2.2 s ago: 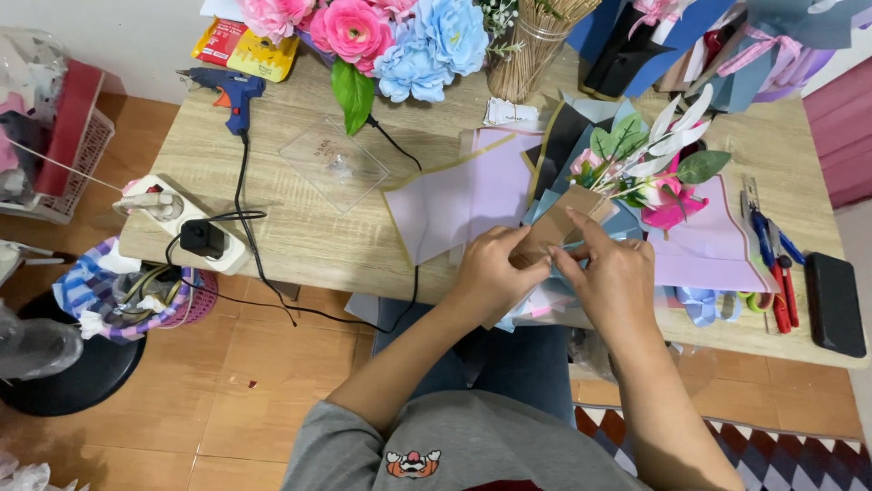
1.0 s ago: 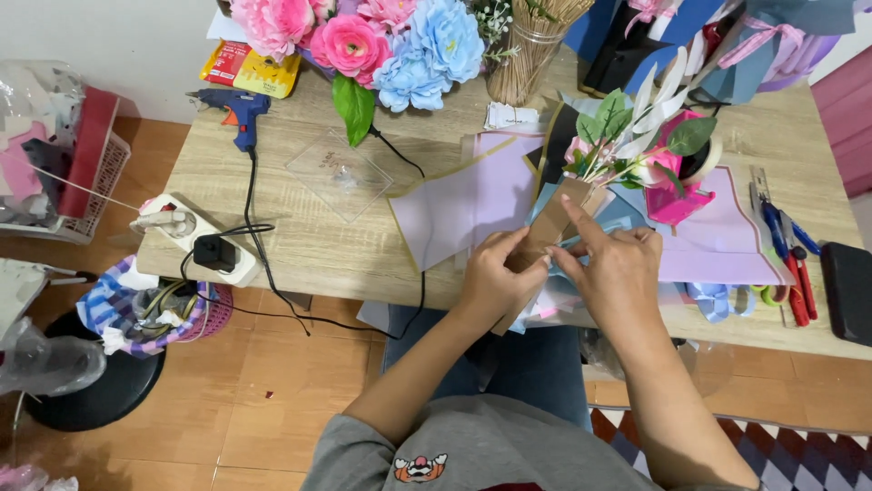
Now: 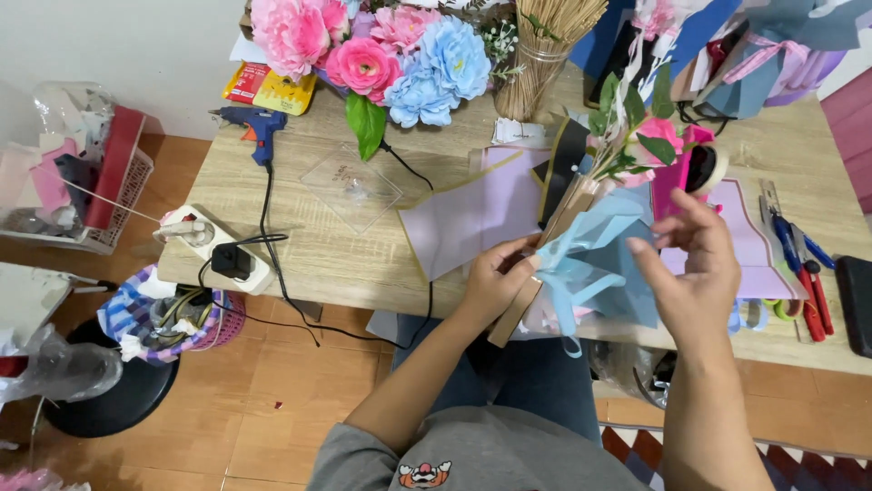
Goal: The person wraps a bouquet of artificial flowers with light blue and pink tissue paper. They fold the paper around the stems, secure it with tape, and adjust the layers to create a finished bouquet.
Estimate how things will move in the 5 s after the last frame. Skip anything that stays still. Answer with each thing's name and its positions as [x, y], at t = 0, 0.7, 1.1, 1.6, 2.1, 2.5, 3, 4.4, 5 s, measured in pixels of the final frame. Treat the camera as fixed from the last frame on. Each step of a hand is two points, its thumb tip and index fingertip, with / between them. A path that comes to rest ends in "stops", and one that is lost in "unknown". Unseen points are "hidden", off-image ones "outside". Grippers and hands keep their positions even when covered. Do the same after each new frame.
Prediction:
pink rose bouquet with light blue wrap: [583, 207] [609, 216] [612, 226] [604, 223] [592, 226] [591, 225] [571, 210] [601, 195] [598, 194]
left hand: [536, 260]/[540, 236] [554, 272]/[567, 253] [553, 269]/[550, 261] [557, 261]/[551, 258] [548, 268]/[544, 261] [550, 282]/[555, 267] [552, 266]/[550, 248] [536, 249]/[504, 195] [538, 248]/[533, 235]
right hand: [635, 241]/[674, 194] [589, 284]/[582, 266] [590, 293]/[591, 269] [590, 288]/[603, 253] [587, 286]/[608, 251] [581, 284]/[607, 243] [576, 266]/[610, 218] [590, 244]/[637, 208] [590, 246]/[628, 210]

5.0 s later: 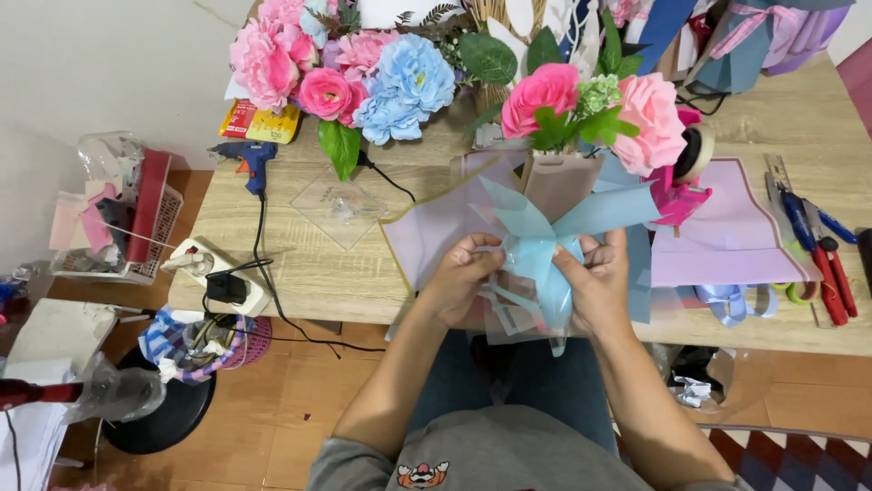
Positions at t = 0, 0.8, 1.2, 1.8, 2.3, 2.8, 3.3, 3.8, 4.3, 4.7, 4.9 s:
pink rose bouquet with light blue wrap: [559, 194] [519, 202] [523, 216] [538, 228] [525, 220] [457, 217] [489, 222] [477, 226] stops
blue-gray wrapping paper sheet: [636, 256] [636, 256] [636, 256] [636, 256] [636, 256] [636, 256] [624, 224] [597, 221] [653, 213] [689, 310] [707, 270]
left hand: [503, 254]/[500, 241] [519, 257]/[514, 235] [513, 272]/[513, 245] [508, 275]/[505, 261] [502, 266]/[495, 242] [469, 263]/[463, 248] [496, 262]/[486, 247] [456, 242]/[419, 208] [638, 311]/[617, 272] [640, 340]/[654, 317] [624, 314]/[636, 282]
right hand: [554, 247]/[593, 207] [526, 277]/[548, 227] [555, 274]/[565, 251] [573, 299]/[587, 272] [598, 270]/[615, 247] [571, 301]/[586, 266] [586, 294]/[584, 290] [642, 279]/[649, 276] [752, 293]/[787, 265] [816, 379]/[700, 319] [701, 345]/[694, 311]

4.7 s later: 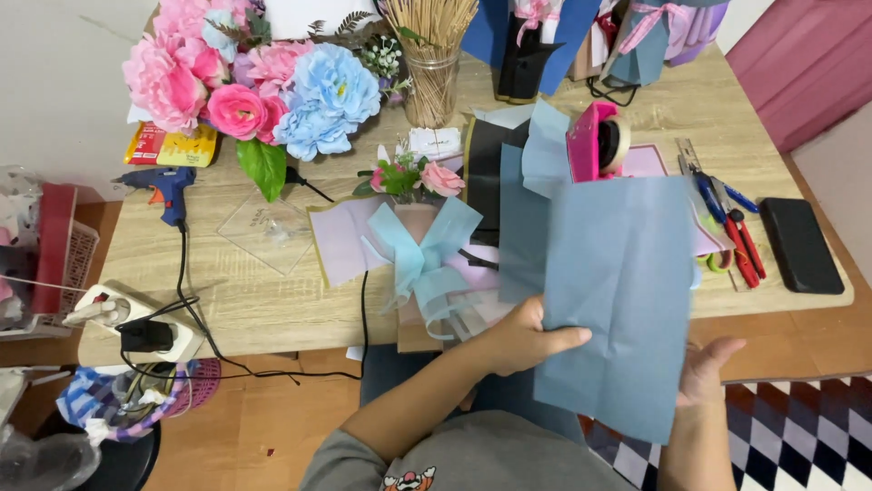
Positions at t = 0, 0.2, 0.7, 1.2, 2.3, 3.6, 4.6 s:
blue-gray wrapping paper sheet: [616, 303] [628, 260] [592, 235] [673, 232] [615, 244] [643, 234] [591, 226]
left hand: [585, 325]/[597, 300] [567, 301]/[576, 267] [547, 267]/[547, 302] [557, 259]/[541, 214] [577, 275]/[581, 274] [598, 272]/[584, 230] [424, 245]/[346, 214]
right hand: [741, 339]/[637, 296] [641, 319]/[632, 287] [602, 281]/[639, 229] [629, 288]/[634, 279] [592, 280]/[595, 272] [604, 242]/[605, 241] [610, 254]/[608, 255]

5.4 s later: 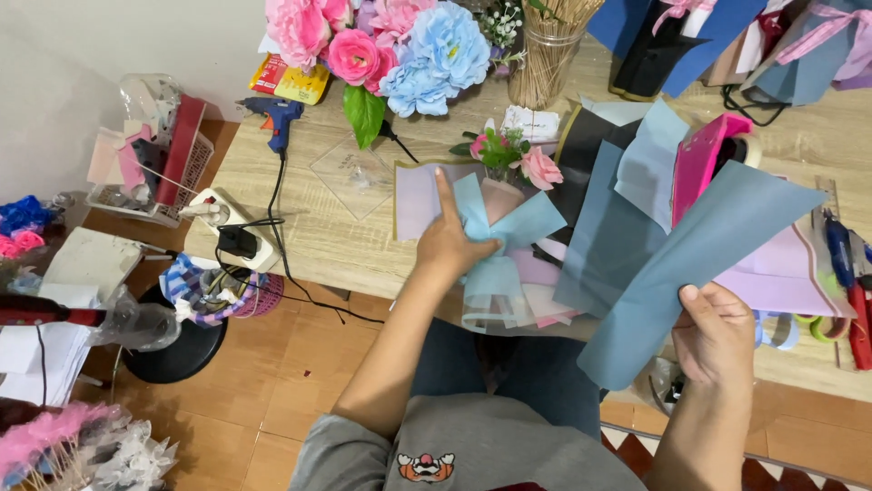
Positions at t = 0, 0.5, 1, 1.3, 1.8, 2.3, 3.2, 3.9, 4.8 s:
pink rose bouquet with light blue wrap: [500, 211] [479, 189] [496, 174] [482, 180] [485, 187] [490, 185] [515, 194] [500, 202] [519, 206]
blue-gray wrapping paper sheet: [688, 266] [680, 242] [566, 224] [546, 231] [562, 230] [554, 236] [586, 234] [569, 253] [556, 289]
left hand: [501, 243]/[438, 169] [478, 240]/[402, 164] [505, 243]/[497, 179] [499, 242]/[504, 190] [502, 257]/[512, 208] [511, 250]/[513, 197] [523, 259]/[501, 224] [541, 316]/[508, 215] [544, 272]/[528, 218]
right hand: [687, 291]/[683, 295] [667, 276]/[666, 280] [575, 234]/[578, 235] [565, 242]/[570, 246] [584, 245]/[591, 250] [575, 253]/[581, 255] [602, 251]/[609, 252] [587, 266]/[598, 275] [563, 262]/[571, 263]

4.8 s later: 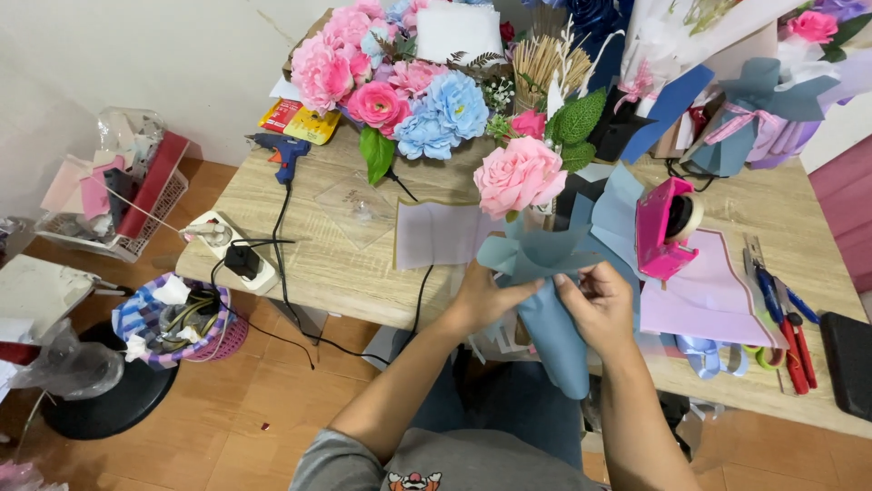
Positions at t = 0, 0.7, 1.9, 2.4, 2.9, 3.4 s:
pink rose bouquet with light blue wrap: [525, 225] [514, 223] [546, 198] [626, 187] [614, 191] [612, 189]
blue-gray wrapping paper sheet: [555, 300] [542, 299] [587, 275] [661, 251] [647, 239] [648, 236]
left hand: [549, 279]/[529, 239] [536, 278]/[511, 240] [593, 249]/[561, 221] [685, 220]/[641, 214] [660, 221]/[641, 224] [651, 220]/[653, 225]
right hand: [559, 279]/[565, 278] [543, 269]/[545, 266] [696, 232]/[695, 245] [695, 234]/[691, 245] [688, 244]/[686, 247] [693, 251]/[698, 250]

